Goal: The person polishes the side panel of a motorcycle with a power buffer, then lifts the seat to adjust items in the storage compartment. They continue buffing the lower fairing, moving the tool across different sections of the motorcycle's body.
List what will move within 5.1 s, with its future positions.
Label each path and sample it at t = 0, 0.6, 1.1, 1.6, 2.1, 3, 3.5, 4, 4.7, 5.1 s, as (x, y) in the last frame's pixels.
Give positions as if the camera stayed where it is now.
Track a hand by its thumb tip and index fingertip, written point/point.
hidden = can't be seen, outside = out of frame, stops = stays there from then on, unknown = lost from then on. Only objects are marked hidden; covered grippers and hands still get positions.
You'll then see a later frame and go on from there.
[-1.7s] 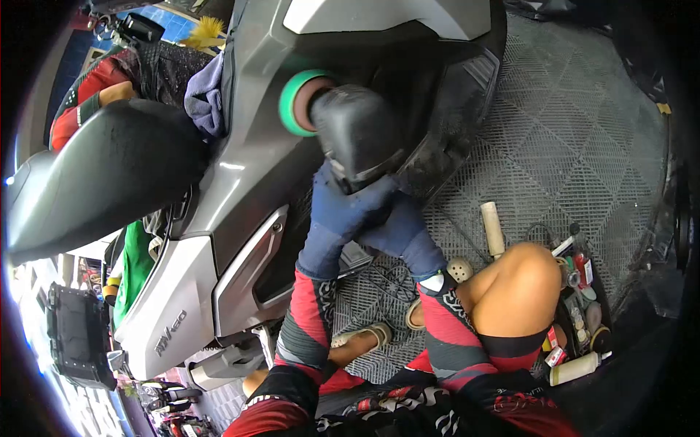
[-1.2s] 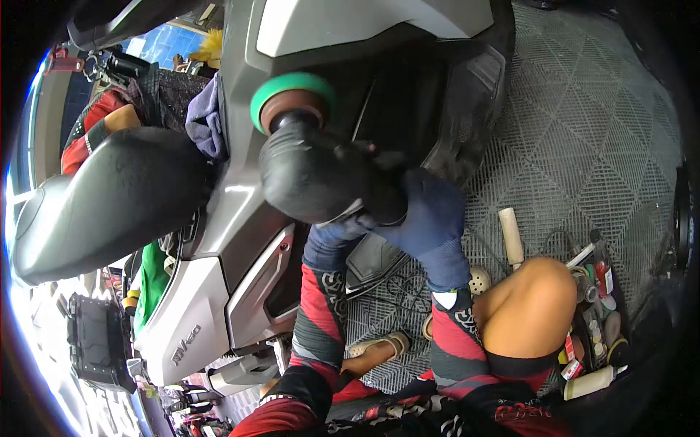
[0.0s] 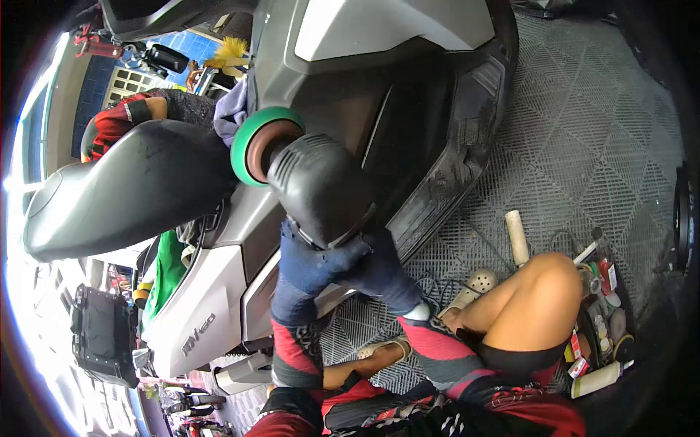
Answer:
black power buffer with green pad: (312, 184) (382, 138) (374, 140) (372, 141) (410, 127) (437, 109) (466, 90) (357, 136) (458, 94) (452, 101)
left hand: (365, 235)/(343, 191) (383, 194)/(375, 153) (381, 196)/(376, 152) (381, 196)/(371, 149) (418, 177)/(407, 136) (469, 169)/(457, 132) (500, 146)/(494, 124) (427, 187)/(409, 146) (498, 151)/(486, 122) (488, 166)/(477, 127)
right hand: (324, 266)/(334, 226) (304, 206)/(306, 183) (314, 203)/(303, 182) (321, 202)/(309, 181) (359, 188)/(342, 166) (415, 211)/(424, 184) (468, 191)/(472, 161) (413, 217)/(430, 175) (470, 184)/(477, 149) (455, 177)/(466, 143)

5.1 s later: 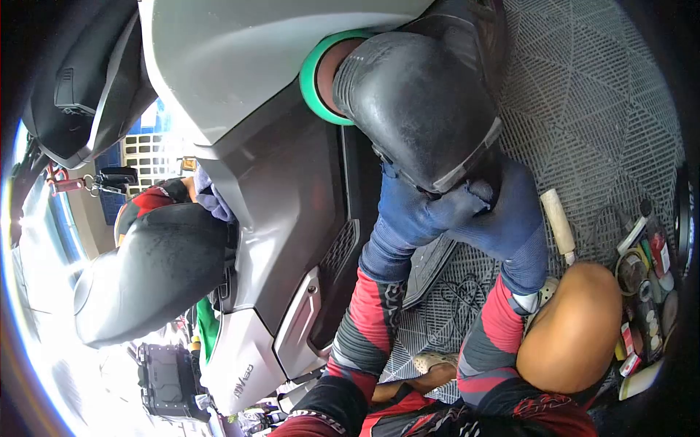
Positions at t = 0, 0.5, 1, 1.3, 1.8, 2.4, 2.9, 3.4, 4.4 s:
black power buffer with green pad: (409, 107) (413, 113) (352, 148) (357, 132) (317, 183) (324, 180) (338, 160) (363, 141) (401, 113)
left hand: (481, 191)/(458, 131) (475, 204)/(455, 142) (447, 228)/(417, 170) (436, 222)/(417, 165) (405, 243)/(387, 182) (429, 240)/(401, 181) (430, 247)/(404, 181) (440, 243)/(413, 167) (463, 215)/(437, 134)
right hand: (440, 214)/(450, 157) (439, 219)/(461, 147) (403, 262)/(409, 192) (397, 235)/(414, 165) (381, 253)/(395, 183) (385, 251)/(400, 178) (385, 254)/(399, 185) (390, 254)/(413, 182) (417, 225)/(437, 159)

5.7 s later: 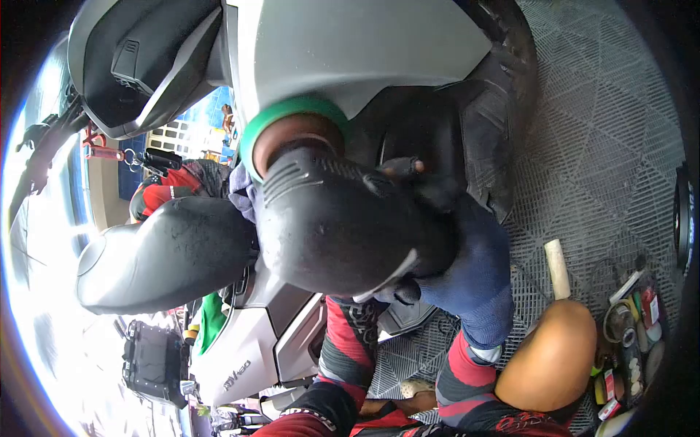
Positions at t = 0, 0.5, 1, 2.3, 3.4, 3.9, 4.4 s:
black power buffer with green pad: (339, 213) (346, 210) (385, 190) (235, 213) (235, 208) (399, 177) (409, 168)
left hand: (380, 249)/(358, 174) (371, 247)/(357, 177) (424, 241)/(408, 169) (264, 257)/(286, 183) (313, 249)/(293, 186) (432, 245)/(411, 181) (435, 235)/(425, 182)
right hand: (398, 264)/(426, 190) (400, 261)/(425, 193) (415, 253)/(439, 193) (306, 268)/(340, 197) (315, 256)/(347, 184) (400, 253)/(424, 195) (406, 247)/(433, 194)

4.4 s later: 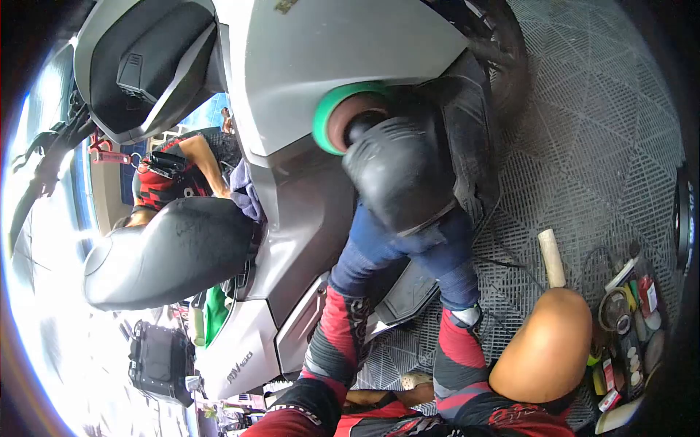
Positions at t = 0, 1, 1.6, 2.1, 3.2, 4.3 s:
black power buffer with green pad: (394, 162) (447, 146) (450, 151) (441, 150) (420, 161) (445, 147)
left hand: (421, 224)/(410, 175) (475, 205)/(453, 164) (469, 210)/(439, 167) (452, 214)/(429, 164) (438, 221)/(421, 170) (476, 203)/(448, 170)
right hand: (393, 236)/(417, 185) (415, 231)/(427, 193) (410, 222)/(426, 191) (380, 225)/(394, 198) (380, 238)/(391, 204) (418, 241)/(427, 210)

